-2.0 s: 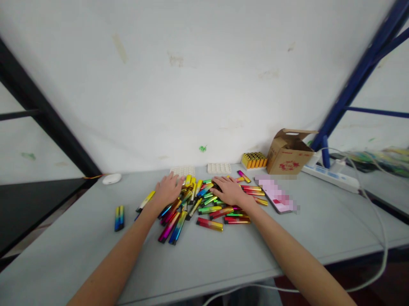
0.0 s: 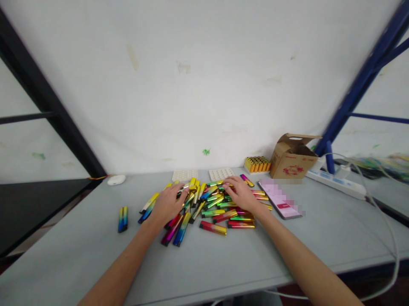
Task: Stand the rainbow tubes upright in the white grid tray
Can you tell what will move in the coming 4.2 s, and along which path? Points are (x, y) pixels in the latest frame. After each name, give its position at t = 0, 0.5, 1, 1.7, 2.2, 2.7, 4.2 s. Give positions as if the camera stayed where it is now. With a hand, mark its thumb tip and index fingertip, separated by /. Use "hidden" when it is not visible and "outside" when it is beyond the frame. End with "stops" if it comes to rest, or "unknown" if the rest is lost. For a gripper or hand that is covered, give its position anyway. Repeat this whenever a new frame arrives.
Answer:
left hand: (188, 188)/(186, 186) (193, 193)/(191, 188) (192, 192)/(191, 188) (192, 191)/(191, 188) (192, 194)/(192, 189) (193, 196)/(194, 190) (194, 194)/(197, 191)
right hand: (224, 186)/(222, 186) (226, 185)/(226, 192) (232, 186)/(231, 193) (233, 188)/(234, 197) (229, 186)/(225, 190) (224, 191)/(220, 189) (220, 184)/(218, 192)

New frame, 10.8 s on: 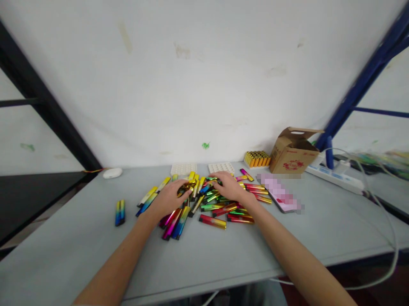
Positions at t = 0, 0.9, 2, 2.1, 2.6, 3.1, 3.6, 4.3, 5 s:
white grid tray: (221, 168) (221, 168) (218, 168) (219, 167) (203, 184) (201, 195) (203, 199) (205, 200) (206, 200)
left hand: (191, 190)/(192, 183) (190, 190)/(190, 184) (217, 173)/(215, 170) (218, 172)/(213, 166) (190, 192)/(185, 171) (192, 210)/(191, 184) (192, 211)/(195, 189) (195, 214)/(199, 193) (197, 214)/(194, 185)
right hand: (213, 183)/(208, 179) (227, 163)/(229, 170) (231, 171)/(225, 164) (231, 170)/(227, 164) (234, 161)/(228, 165) (227, 165)/(224, 167) (234, 159)/(233, 173) (236, 160)/(240, 178) (232, 162)/(234, 179)

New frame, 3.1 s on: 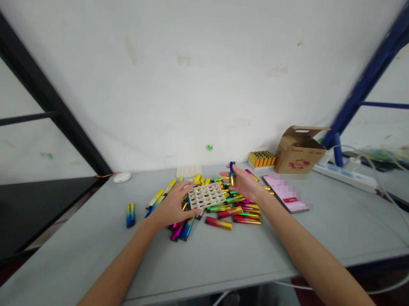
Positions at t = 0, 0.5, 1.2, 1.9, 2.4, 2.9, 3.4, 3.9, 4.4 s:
white grid tray: (206, 196) (208, 200) (211, 201) stops
blue-and-gold rainbow tube: (232, 173) (237, 173) (241, 175) (237, 175) (235, 177) (233, 178) (231, 176) (228, 175) (223, 180)
left hand: (198, 211)/(196, 186) (198, 213)/(201, 190) (201, 215)/(204, 195) (203, 215)/(199, 187) (204, 217)/(202, 190) (204, 217)/(203, 192) (206, 217)/(205, 192) (206, 216)/(203, 189) (218, 191)/(216, 184)
right hand: (231, 166)/(228, 168) (238, 160)/(237, 174) (240, 161)/(244, 179) (235, 164)/(239, 180) (235, 166)/(236, 183) (235, 166)/(230, 180) (234, 168)/(228, 172) (229, 169)/(223, 168) (221, 179)/(224, 178)

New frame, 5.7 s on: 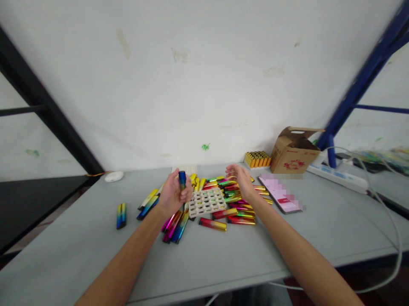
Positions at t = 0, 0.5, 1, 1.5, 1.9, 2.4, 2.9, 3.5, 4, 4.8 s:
blue-and-gold rainbow tube: (183, 182) (185, 182) (184, 184) (185, 185) (186, 186) (196, 179) (206, 184) (219, 180) (218, 182) (218, 184)
left hand: (181, 169)/(187, 185) (184, 170)/(190, 186) (185, 175)/(186, 190) (187, 177)/(187, 191) (186, 177)/(188, 192) (199, 179)/(201, 176) (211, 191)/(199, 171) (212, 222)/(209, 181) (209, 216)/(207, 184) (208, 216)/(205, 191)
right hand: (233, 165)/(228, 170) (232, 165)/(225, 171) (229, 166)/(223, 173) (229, 167)/(222, 174) (226, 170)/(221, 175) (218, 174)/(216, 179) (208, 184)/(209, 186) (221, 177)/(221, 179) (219, 181)/(217, 179) (220, 185)/(219, 180)

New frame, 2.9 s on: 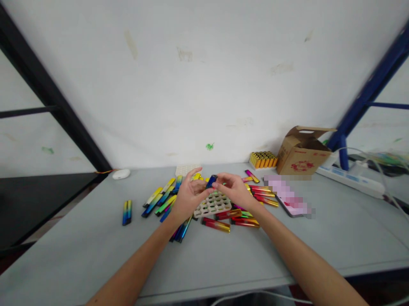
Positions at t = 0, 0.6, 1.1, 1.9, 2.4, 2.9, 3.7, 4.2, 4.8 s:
blue-and-gold rainbow tube: (210, 184) (223, 180) (222, 182) (222, 184) (221, 181) (225, 184) (225, 184) (226, 179) (226, 179)
left hand: (215, 191)/(203, 170) (215, 222)/(213, 181) (213, 216)/(210, 184) (211, 216)/(209, 191) (212, 214)/(209, 190) (217, 217)/(213, 191) (216, 216)/(213, 189) (215, 205)/(213, 183) (179, 179)/(179, 176)
right hand: (212, 184)/(213, 186) (225, 177)/(225, 180) (223, 181)/(221, 179) (224, 185)/(223, 180) (227, 184)/(226, 183) (227, 187)/(225, 185) (237, 170)/(233, 174) (221, 191)/(225, 186) (223, 193)/(225, 182)

